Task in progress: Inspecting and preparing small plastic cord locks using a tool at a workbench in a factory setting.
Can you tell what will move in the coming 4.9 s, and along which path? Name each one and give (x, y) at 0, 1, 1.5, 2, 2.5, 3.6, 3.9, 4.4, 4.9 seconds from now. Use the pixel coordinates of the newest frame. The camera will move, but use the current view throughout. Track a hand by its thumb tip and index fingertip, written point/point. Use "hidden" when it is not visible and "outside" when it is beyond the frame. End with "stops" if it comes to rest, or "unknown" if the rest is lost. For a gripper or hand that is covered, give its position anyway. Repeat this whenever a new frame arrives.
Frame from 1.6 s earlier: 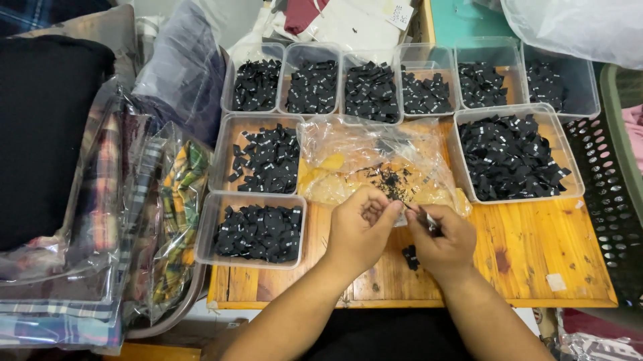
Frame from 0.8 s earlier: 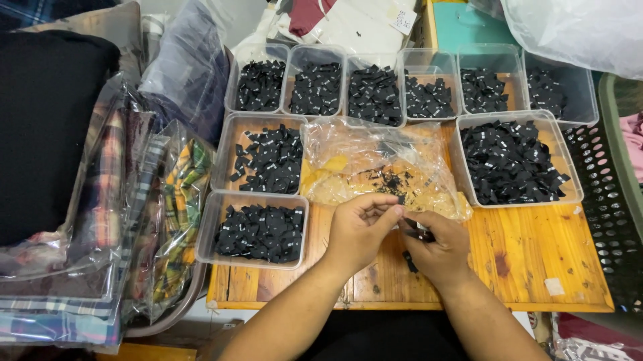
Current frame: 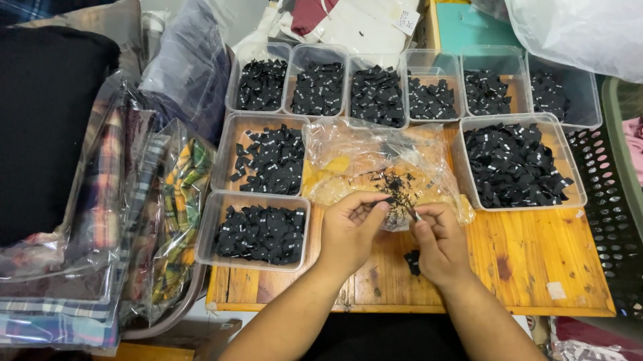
metal thread snips: (415, 217) (425, 224) (416, 219) (429, 221) (428, 221) (417, 222) stops
small black tag piece: (389, 201) (410, 215) (390, 201) (408, 215) (406, 216) (392, 205) stops
left hand: (386, 204)/(388, 193) (406, 220)/(409, 207) (387, 200)/(388, 193) (405, 219)/(404, 205) (401, 218)/(406, 212) (389, 207)/(392, 203) (385, 206)/(386, 203) (383, 209)/(384, 206) (386, 204)/(388, 202)
right hand: (421, 222)/(411, 211) (409, 221)/(410, 219) (412, 217)/(400, 209) (412, 217)/(411, 215) (414, 216)/(413, 211) (413, 224)/(410, 210) (417, 219)/(413, 212) (408, 221)/(408, 212) (412, 218)/(411, 209)

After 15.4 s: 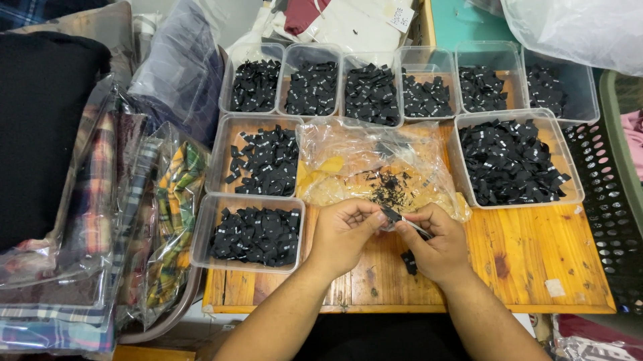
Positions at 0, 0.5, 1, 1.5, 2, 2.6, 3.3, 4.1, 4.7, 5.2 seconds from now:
metal thread snips: (410, 224) (410, 223) (414, 218) (415, 213) (415, 209) (414, 209) (420, 217) stops
small black tag piece: (388, 213) (386, 211) (384, 205) (378, 202) (376, 201) (372, 197) (372, 202) (391, 213) (397, 220) (397, 217)
left hand: (386, 214)/(386, 209) (386, 214)/(386, 210) (381, 209)/(384, 203) (365, 206)/(378, 190) (364, 204)/(376, 188) (372, 204)/(373, 184) (375, 209)/(370, 194) (391, 215)/(380, 213) (393, 224)/(396, 214) (393, 222)/(396, 217)
right hand: (400, 220)/(404, 214) (400, 222)/(405, 217) (408, 215)/(409, 210) (404, 215)/(411, 201) (415, 211)/(423, 177) (403, 211)/(411, 190) (406, 218)/(408, 218) (396, 219)/(397, 211) (399, 221)/(400, 217) (402, 221)/(401, 216)

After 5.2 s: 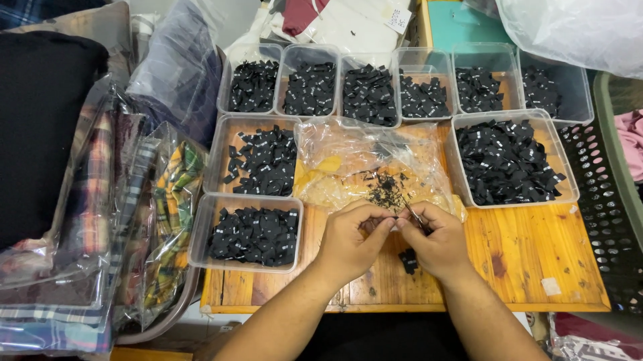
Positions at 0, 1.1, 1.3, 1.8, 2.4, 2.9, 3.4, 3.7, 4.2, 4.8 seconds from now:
metal thread snips: (416, 218) (413, 212) (405, 214) (397, 220) stops
small black tag piece: (395, 217) (385, 208) (373, 202) (374, 203) (377, 204) (376, 204) (376, 204) (377, 204) (379, 206) (381, 208)
left hand: (391, 222)/(394, 217) (383, 208)/(386, 205) (370, 202)/(373, 198) (370, 202)/(372, 200) (376, 206)/(378, 204) (376, 206)/(378, 204) (376, 206)/(379, 203) (371, 206)/(374, 203) (375, 204)/(377, 201) (381, 206)/(383, 203)
right hand: (400, 220)/(399, 216) (405, 215)/(398, 210) (409, 216)/(391, 217) (394, 218)/(382, 221) stops

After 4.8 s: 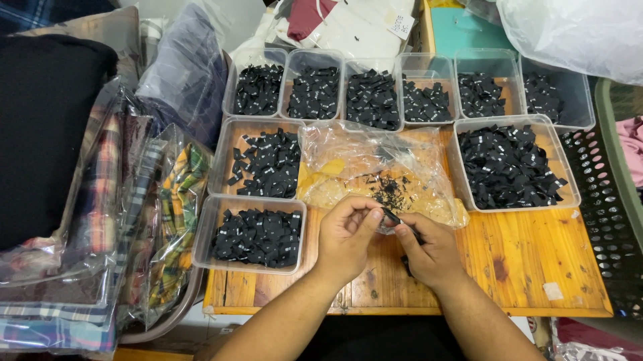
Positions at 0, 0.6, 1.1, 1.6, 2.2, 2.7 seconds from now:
metal thread snips: (402, 223) (403, 223) (402, 219) (411, 209) (419, 202) (425, 205)
left hand: (384, 208)/(387, 205) (385, 209)/(386, 206) (382, 206)/(384, 203) (373, 205)/(379, 200) stops
right hand: (394, 219)/(383, 223) (395, 218)/(384, 221) (396, 216)/(386, 221) (415, 212)/(398, 212) (429, 208)/(407, 206) (431, 216)/(413, 203)

